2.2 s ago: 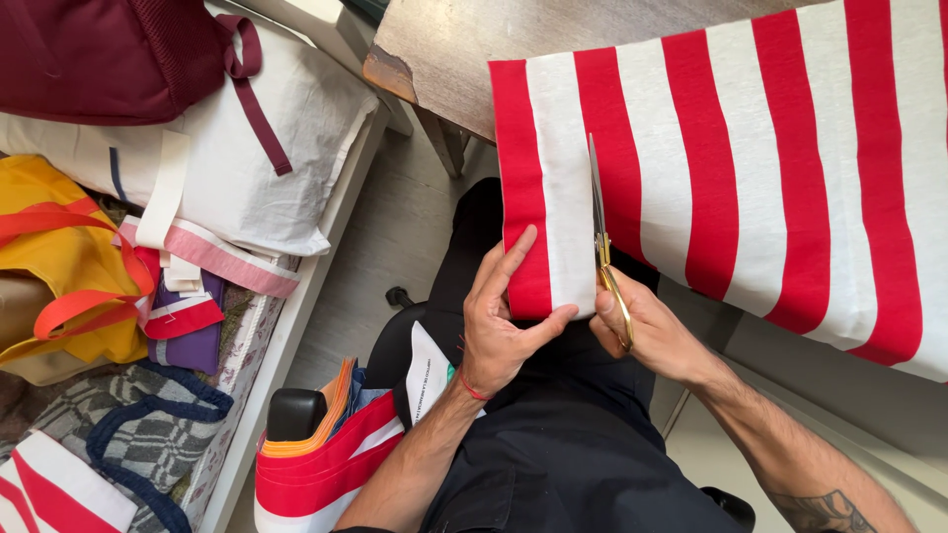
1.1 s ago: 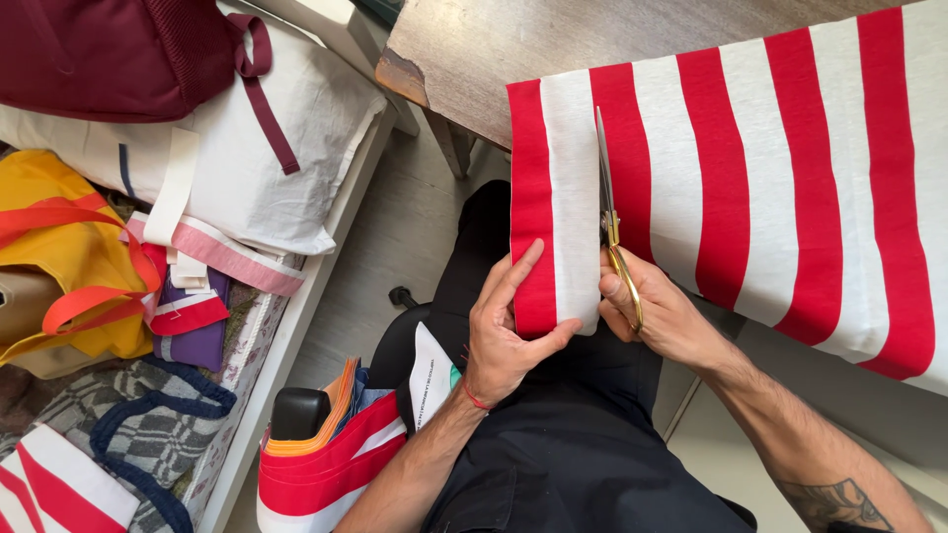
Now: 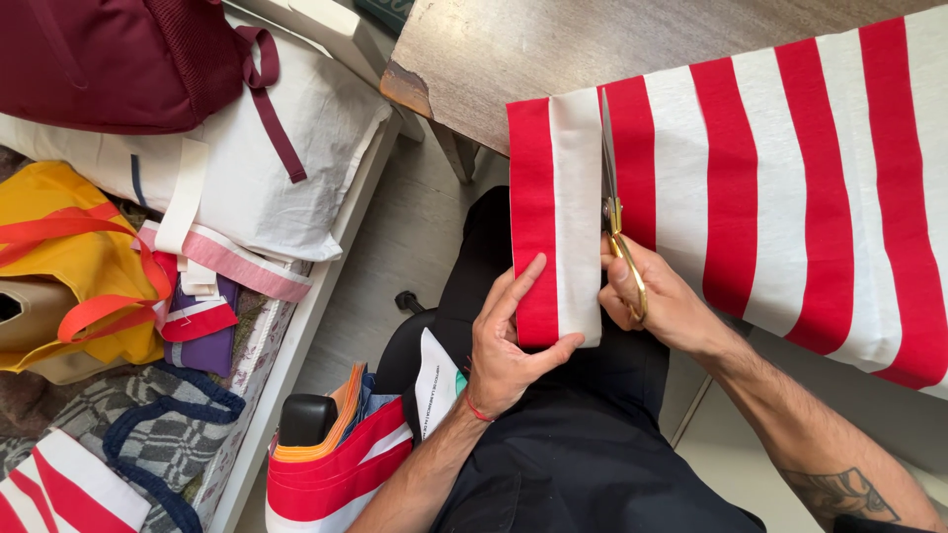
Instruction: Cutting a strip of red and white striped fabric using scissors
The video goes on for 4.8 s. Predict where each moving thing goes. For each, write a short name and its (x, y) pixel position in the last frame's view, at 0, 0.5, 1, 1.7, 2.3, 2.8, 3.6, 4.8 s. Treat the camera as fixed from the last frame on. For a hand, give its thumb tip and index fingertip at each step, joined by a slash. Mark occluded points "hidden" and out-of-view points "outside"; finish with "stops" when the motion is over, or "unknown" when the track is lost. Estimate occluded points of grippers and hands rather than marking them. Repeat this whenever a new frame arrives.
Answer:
gold-handled scissors: (613, 212) (611, 201) (612, 189) (641, 237) (479, 398) (356, 451) (414, 336) (715, 470)
large red and white striped fabric: (779, 200) (780, 198) (788, 196) (693, 215) (693, 215) (693, 215) (693, 215) (782, 203)
red and white fabric strip: (555, 219) (552, 225) (554, 235) (497, 245) outside outside (367, 483) (354, 495)
left hand: (582, 338)/(538, 255) (580, 343)/(538, 259) (581, 350)/(538, 267) (533, 361)/(479, 285) outside/(447, 526) outside/(192, 530) (364, 479)/(278, 419) (675, 316)/(672, 280)
right hand: (611, 256)/(594, 279) (601, 250)/(593, 270) (612, 234)/(594, 254) (592, 332)/(580, 282) (477, 511)/(474, 440) (381, 502)/(392, 455) (392, 388)/(418, 357) outside/(699, 495)

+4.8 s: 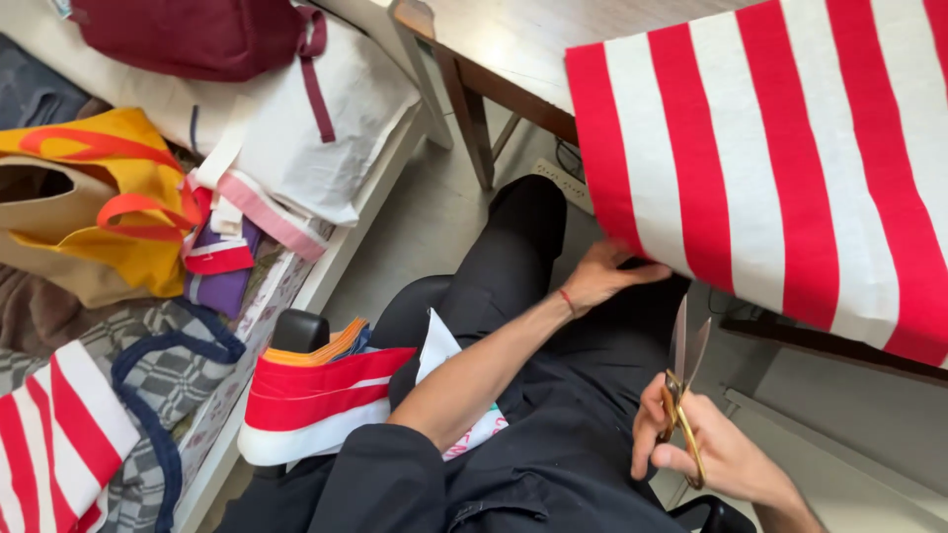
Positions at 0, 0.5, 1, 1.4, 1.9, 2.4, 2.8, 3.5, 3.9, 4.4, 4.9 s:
gold-handled scissors: (678, 389) (644, 398) (648, 426) (636, 398) (633, 397) (632, 398) (631, 399) (630, 400) (628, 400) (636, 386) (635, 384)
large red and white striped fabric: (770, 163) (757, 166) (729, 207) (737, 218) (735, 231) (731, 239) stops
left hand: (662, 272)/(663, 243) (592, 218)/(600, 191) (590, 367)/(590, 337) (619, 343)/(607, 366) (627, 335)/(610, 364) (628, 339)/(620, 358) (627, 339)/(620, 355) (626, 339)/(619, 357) (624, 339)/(618, 356) (626, 350)/(596, 364) (624, 350)/(589, 369)
right hand: (653, 456)/(666, 427) (648, 445)/(627, 439) (655, 468)/(641, 469) (635, 458)/(619, 437) (631, 453)/(618, 442) (636, 458)/(618, 446) (634, 457)/(612, 445) (623, 455)/(620, 452) (612, 451)/(614, 451) (629, 439)/(618, 437) (623, 434)/(620, 434)

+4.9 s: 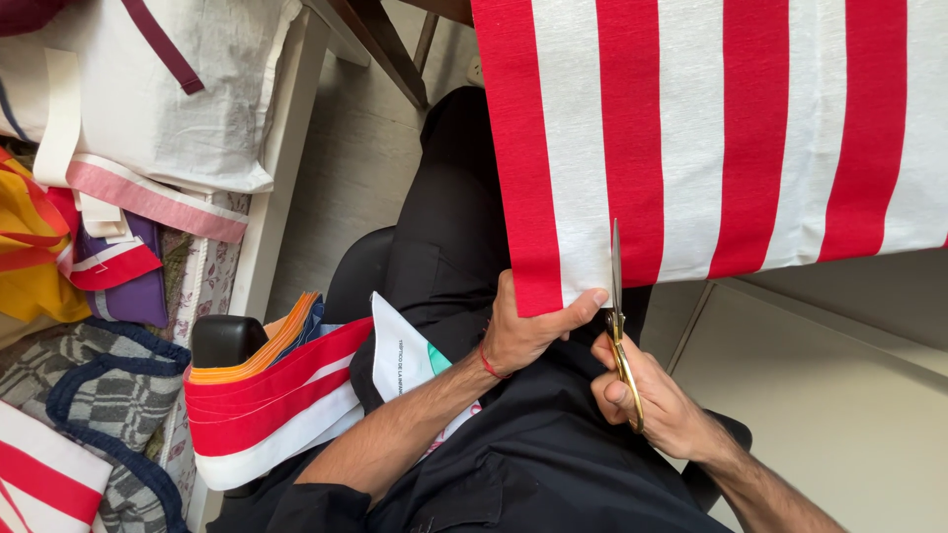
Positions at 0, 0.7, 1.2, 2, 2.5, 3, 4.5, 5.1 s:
gold-handled scissors: (616, 324) (617, 322) (624, 307) (624, 300) (625, 286) (622, 281) (624, 254) (625, 250)
large red and white striped fabric: (715, 139) (716, 138) (721, 132) (716, 126) (722, 119) (721, 112) (723, 100) (726, 93)
left hand: (599, 295)/(563, 323) (599, 294)/(560, 321) (601, 299)/(572, 309) (600, 296)/(555, 313) (601, 299)/(571, 304) (598, 291)/(559, 303) (589, 289)/(574, 279) (588, 289)/(573, 281)
right hand: (610, 388)/(606, 376) (601, 377)/(608, 378) (621, 370)/(604, 358) (609, 359)/(599, 347) (624, 347)/(595, 335) (607, 340)/(597, 334) (611, 309)/(600, 313) (618, 302)/(599, 308)

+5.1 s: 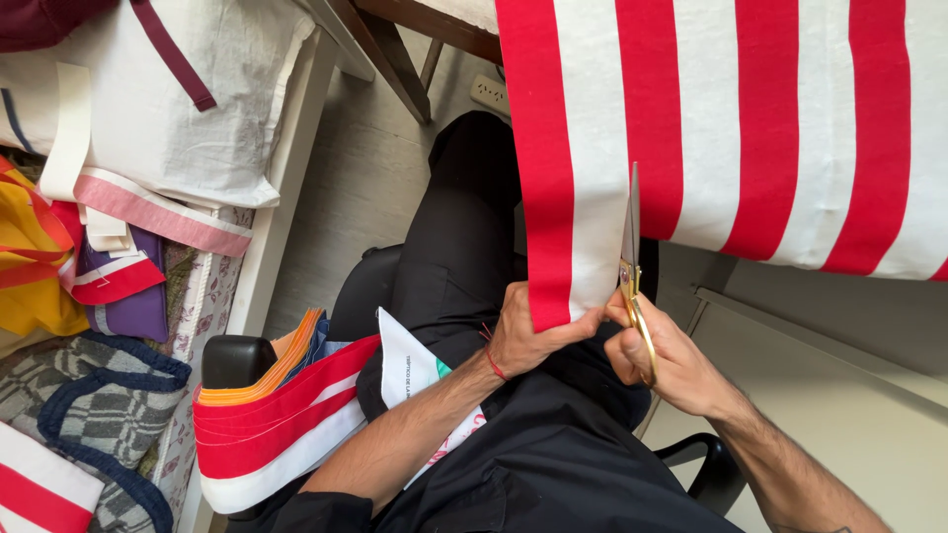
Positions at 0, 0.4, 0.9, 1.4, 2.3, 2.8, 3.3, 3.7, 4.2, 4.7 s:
gold-handled scissors: (631, 278) (634, 259) (632, 256) (631, 254) (627, 252) (646, 262) (639, 282) (647, 264) (650, 269) (644, 273)
large red and white striped fabric: (729, 133) (729, 129) (730, 128) (731, 123) (743, 102) (774, 45) (781, 116) (791, 108) (781, 93) (770, 96)
left hand: (594, 315)/(578, 306) (595, 316)/(578, 309) (598, 315)/(578, 311) (600, 312)/(577, 312) (533, 274)/(480, 163) (559, 186)/(485, 112) (626, 243)/(586, 146) (634, 263)/(577, 147) (629, 274)/(572, 168) (624, 276)/(566, 172)
right hand: (625, 330)/(605, 334) (633, 312)/(608, 315) (621, 311)/(608, 312) (614, 310)/(606, 314) (616, 306)/(607, 315) (665, 317)/(634, 326) (638, 330)/(631, 345) (641, 313)/(625, 332) (650, 329)/(606, 308) (644, 335)/(608, 319)

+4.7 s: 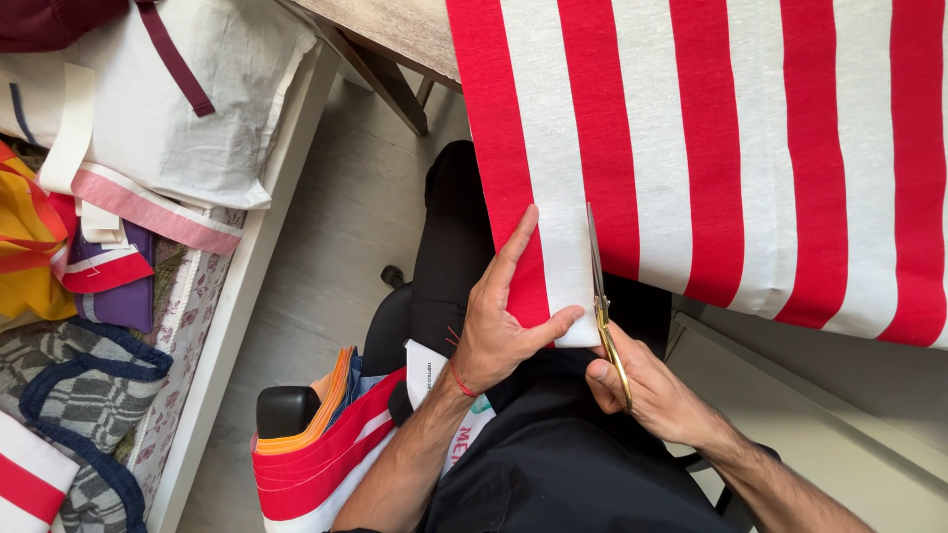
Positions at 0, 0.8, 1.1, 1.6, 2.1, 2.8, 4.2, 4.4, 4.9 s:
gold-handled scissors: (601, 308) (601, 295) (602, 295) (599, 292) (597, 277) (597, 274) (595, 261) (595, 252) (596, 251)
large red and white striped fabric: (711, 163) (705, 157) (704, 153) (700, 152) (696, 151) (693, 148) (689, 144) stops
left hand: (578, 312)/(530, 213) (577, 324)/(532, 222) (577, 323)/(531, 224) (575, 322)/(527, 224) (577, 333)/(533, 229) (575, 332)/(529, 229) (576, 343)/(531, 243) (580, 355)/(537, 254) (580, 358)/(536, 259)
right hand: (594, 368)/(568, 347) (594, 353)/(570, 339) (589, 351)/(570, 340) (587, 350)/(568, 339) (584, 327)/(581, 343) (576, 323)/(584, 336) (571, 311)/(578, 325) (573, 297)/(572, 315) (577, 302)/(586, 319)

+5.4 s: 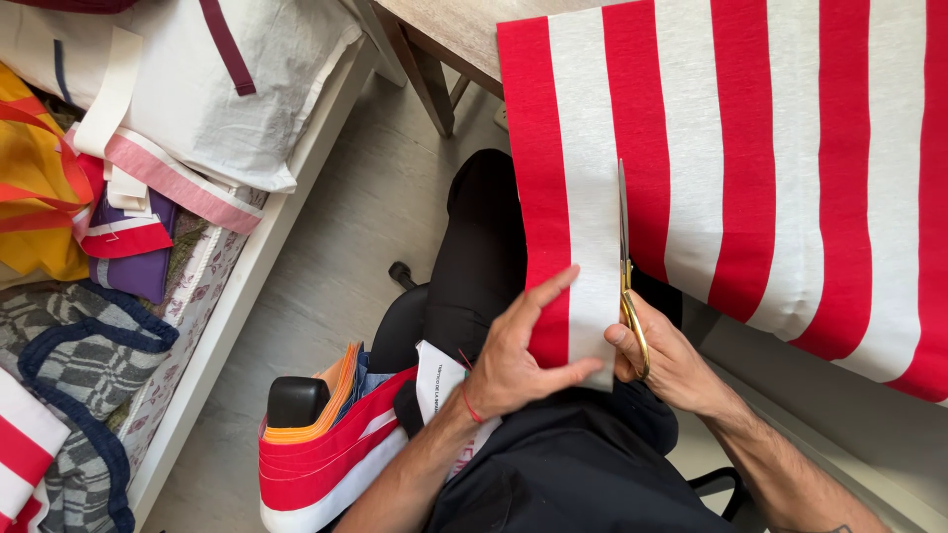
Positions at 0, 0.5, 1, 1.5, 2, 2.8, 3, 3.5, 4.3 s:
gold-handled scissors: (627, 272) (618, 277) (606, 279) (607, 282) (607, 283) (603, 270) (602, 269) (602, 266) (600, 249)
large red and white striped fabric: (733, 175) (756, 168) (739, 181) (730, 186) stops
left hand: (598, 368)/(573, 269) (586, 239)/(567, 168) (572, 263)/(547, 190) (572, 276)/(544, 202) (571, 277)/(541, 203) (570, 288)/(542, 214) stops
right hand: (602, 320)/(604, 333) (612, 327)/(596, 337) (600, 329)/(585, 341) (600, 331)/(581, 337) (597, 337)/(581, 341) (595, 313)/(572, 329) (587, 315)/(566, 326) (594, 312)/(576, 329) (583, 302)/(586, 322)

